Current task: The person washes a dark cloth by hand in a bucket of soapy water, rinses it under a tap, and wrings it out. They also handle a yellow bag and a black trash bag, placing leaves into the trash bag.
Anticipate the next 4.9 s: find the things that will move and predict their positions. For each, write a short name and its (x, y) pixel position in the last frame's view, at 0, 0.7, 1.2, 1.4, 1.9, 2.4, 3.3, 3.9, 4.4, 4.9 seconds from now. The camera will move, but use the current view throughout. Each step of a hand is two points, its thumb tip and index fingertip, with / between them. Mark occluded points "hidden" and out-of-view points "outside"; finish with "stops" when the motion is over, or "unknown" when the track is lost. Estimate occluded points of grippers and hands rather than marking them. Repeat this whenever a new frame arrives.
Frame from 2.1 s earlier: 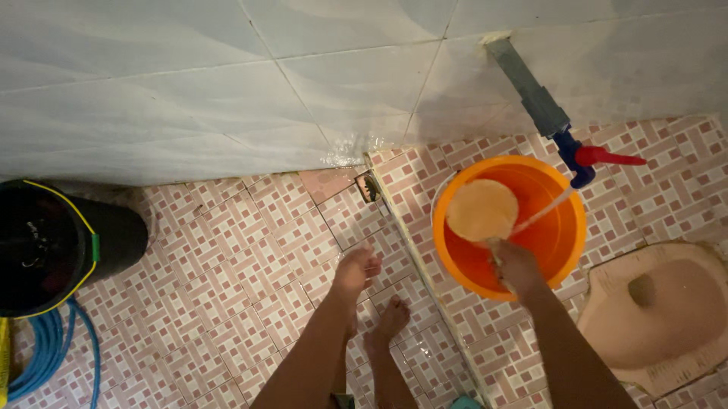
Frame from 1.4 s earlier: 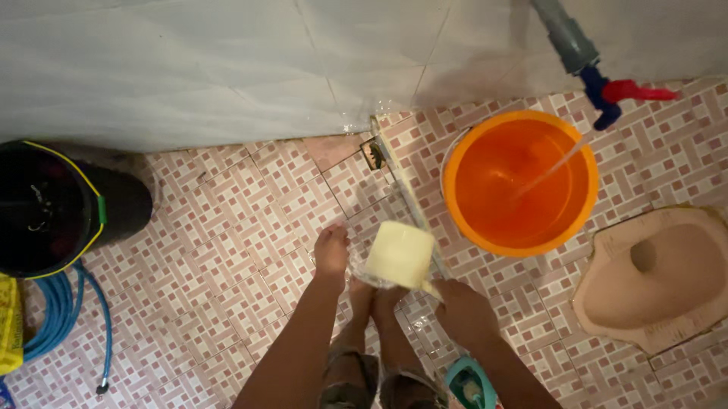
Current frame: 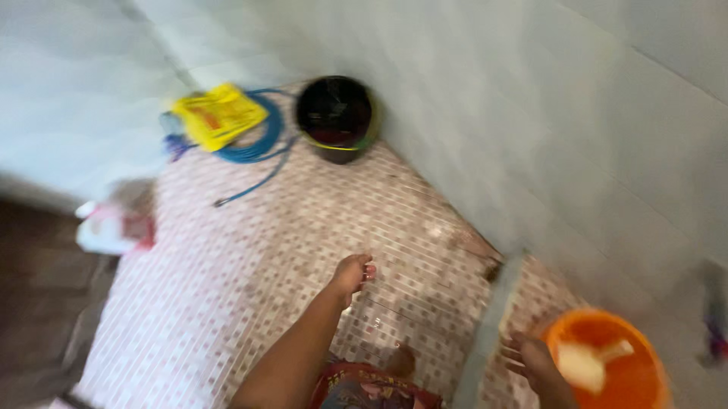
small blue detergent sachet: (175, 145) (175, 145) (175, 145) (175, 145) (175, 145) (183, 152) (213, 106) (302, 98) stops
left hand: (367, 255)/(372, 259) (140, 253)/(148, 260) (52, 192)/(65, 195) (44, 178)/(59, 181) (129, 154)/(121, 158) (182, 149)/(177, 156) (175, 82)/(179, 79) (254, 39)/(256, 36) (289, 54)/(295, 67) (291, 45)/(296, 55)
right hand: (514, 328)/(509, 330) (248, 198)/(261, 206) (183, 140)/(189, 141) (163, 132)/(168, 136) (176, 144)/(179, 148) (220, 158)/(223, 159) (202, 85)/(197, 95) (282, 50)/(279, 69) (298, 37)/(292, 53) (292, 14)/(280, 28)

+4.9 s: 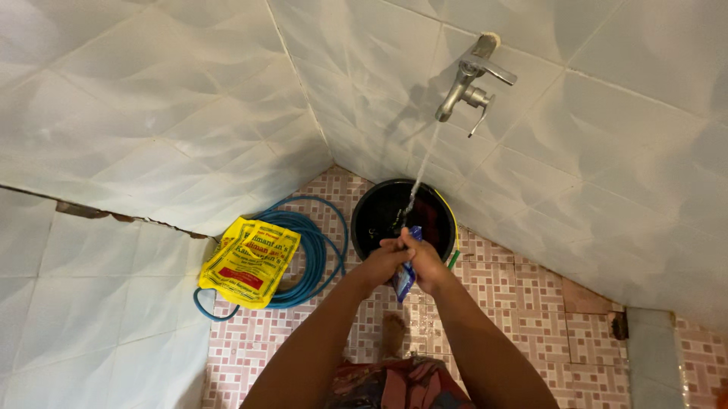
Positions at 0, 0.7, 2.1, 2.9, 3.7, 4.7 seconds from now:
small blue detergent sachet: (407, 268) (404, 258) (223, 344) (220, 330) stops
bundle of dark clothes: (412, 218) (412, 218) (412, 218) (412, 218) (411, 234) (404, 222)
left hand: (406, 255)/(409, 257) (408, 238)/(409, 230) (167, 356)/(168, 362) (253, 356)/(253, 356) (375, 247)/(371, 233) (378, 245)/(371, 232)
right hand: (406, 226)/(388, 241) (410, 220)/(391, 232) (270, 306)/(286, 309) (337, 331)/(347, 323) (399, 245)/(399, 233) (395, 237)/(393, 214)

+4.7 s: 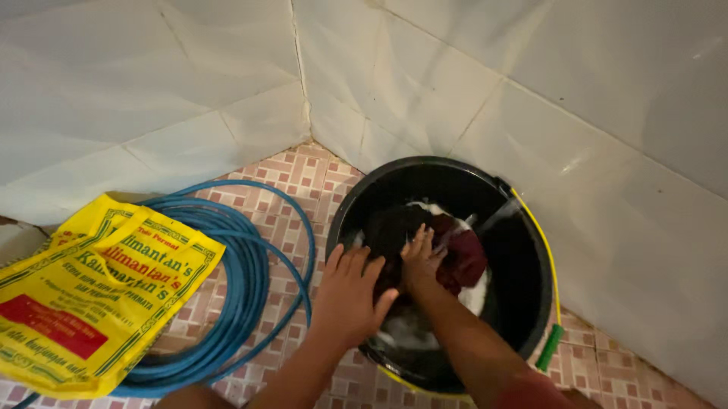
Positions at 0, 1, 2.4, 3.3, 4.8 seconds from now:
left hand: (395, 291)/(380, 258) (394, 292)/(374, 271) (388, 292)/(376, 270) (387, 286)/(378, 264) (385, 286)/(375, 272)
right hand: (405, 278)/(407, 235) (391, 281)/(400, 247) (407, 279)/(424, 265) (394, 295)/(399, 252) (417, 274)/(418, 264)

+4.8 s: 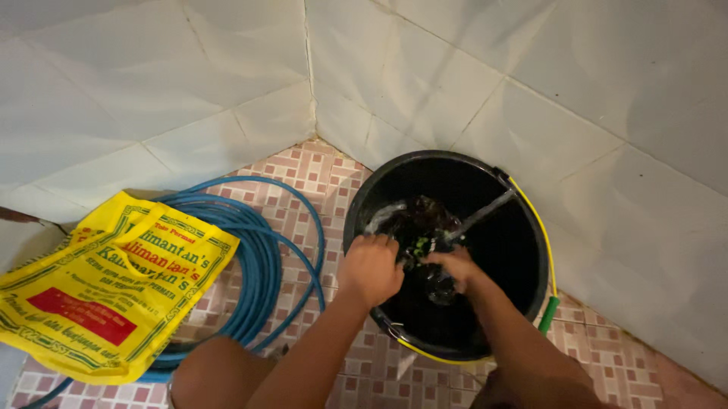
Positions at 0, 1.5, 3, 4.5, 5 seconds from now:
bundle of dark clothes: (430, 252) (438, 258) (419, 255) (428, 267) (431, 258)
right hand: (425, 259)/(424, 251) (437, 219)/(453, 215) (403, 270)/(399, 254) (413, 275)/(416, 247) (399, 287)/(404, 259)

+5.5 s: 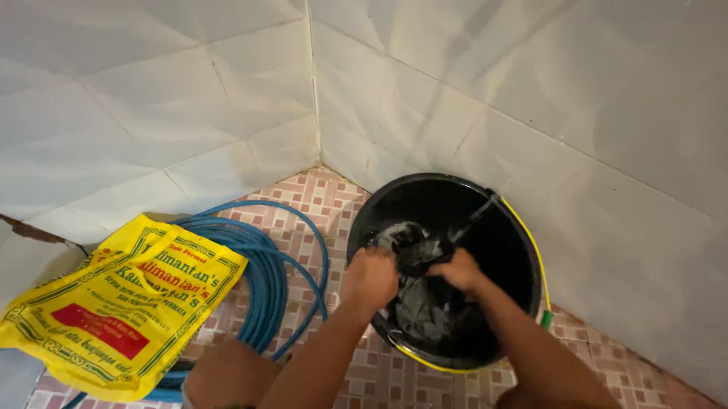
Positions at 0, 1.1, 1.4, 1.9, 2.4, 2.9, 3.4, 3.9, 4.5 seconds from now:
bundle of dark clothes: (423, 282) (416, 280) (419, 280) (432, 280) (430, 273) (425, 275) (416, 276) (418, 275) (526, 227)
left hand: (392, 273)/(386, 267) (402, 266)/(391, 265) (401, 270)/(390, 266) (428, 281)/(401, 235) (426, 259)/(415, 234) (428, 253)/(419, 233) (412, 291)/(404, 278) (406, 292)/(399, 287) (501, 170)/(498, 189)
right hand: (432, 272)/(436, 261) (402, 273)/(418, 251) (419, 259)/(438, 259) (436, 253)/(465, 234) (416, 279)/(430, 259) (424, 277)/(435, 266) (425, 300)/(432, 290) (416, 304)/(422, 302) (584, 147)/(551, 151)

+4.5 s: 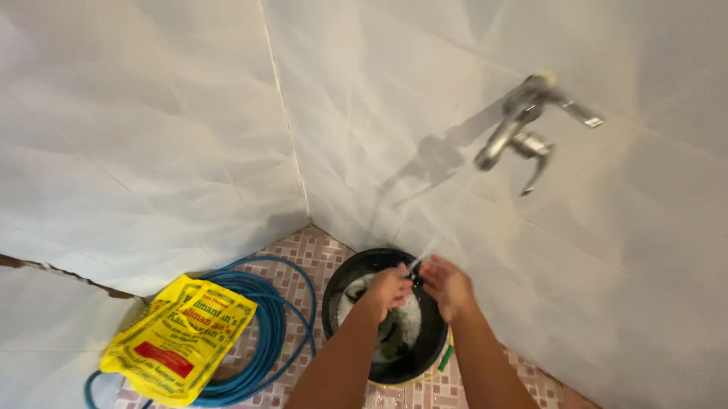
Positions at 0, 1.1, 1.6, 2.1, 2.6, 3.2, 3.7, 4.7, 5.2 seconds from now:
metal tap lever: (571, 107) (531, 143) (535, 123) (535, 123) (535, 123) (535, 123) (532, 102) (511, 100) (511, 109)
left hand: (402, 267)/(407, 273) (450, 215)/(458, 231) (440, 218)/(442, 231) (432, 193)/(448, 212) (436, 207)/(434, 221) (466, 229)/(461, 241) (443, 214)/(439, 230) (409, 209)/(411, 220) (402, 218)/(410, 233)
right hand: (441, 260)/(431, 257) (560, 138)/(575, 120) (564, 212)/(563, 208) (444, 192)/(432, 195) (429, 223)/(429, 215) (503, 216)/(456, 212) (528, 112)/(546, 102) (481, 117)/(511, 149) (486, 123)/(522, 142)

